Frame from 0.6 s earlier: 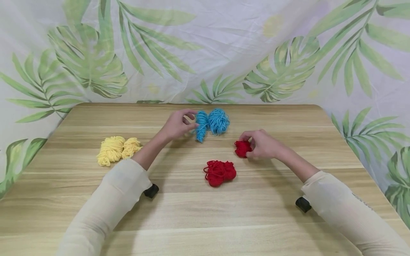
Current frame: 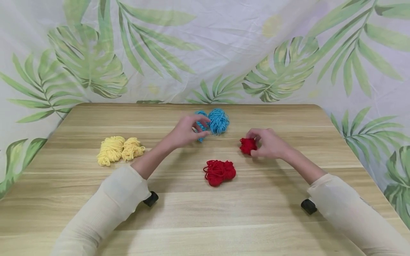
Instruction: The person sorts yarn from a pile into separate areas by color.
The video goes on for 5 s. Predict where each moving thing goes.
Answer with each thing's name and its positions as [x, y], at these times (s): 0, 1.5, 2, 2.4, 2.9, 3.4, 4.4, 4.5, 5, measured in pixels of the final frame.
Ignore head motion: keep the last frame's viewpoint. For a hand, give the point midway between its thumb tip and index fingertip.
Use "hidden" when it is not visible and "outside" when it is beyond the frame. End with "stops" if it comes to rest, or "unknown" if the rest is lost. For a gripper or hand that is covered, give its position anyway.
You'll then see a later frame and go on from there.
small red yarn ball: [248, 146] [277, 146] [286, 144] [291, 144] [292, 145] [287, 144] stops
large red yarn bundle: [220, 173] [220, 173] [220, 173] [220, 172] [221, 172] [223, 173] [231, 164] [234, 161] [243, 155]
left hand: [202, 129] [215, 158] [217, 168] [217, 169] [217, 169] [218, 168] [227, 158] [229, 156] [237, 149]
right hand: [241, 146] [269, 146] [278, 144] [282, 145] [284, 145] [279, 144] stops

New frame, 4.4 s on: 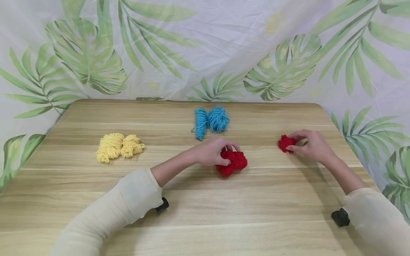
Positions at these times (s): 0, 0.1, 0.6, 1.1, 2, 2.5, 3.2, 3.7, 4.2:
large red yarn bundle: [231, 162] [234, 160] [243, 154] [247, 150] [255, 148] [259, 147] [266, 145] [273, 145] [273, 145]
left hand: [227, 156] [229, 154] [237, 148] [241, 144] [249, 143] [254, 142] [262, 138] stops

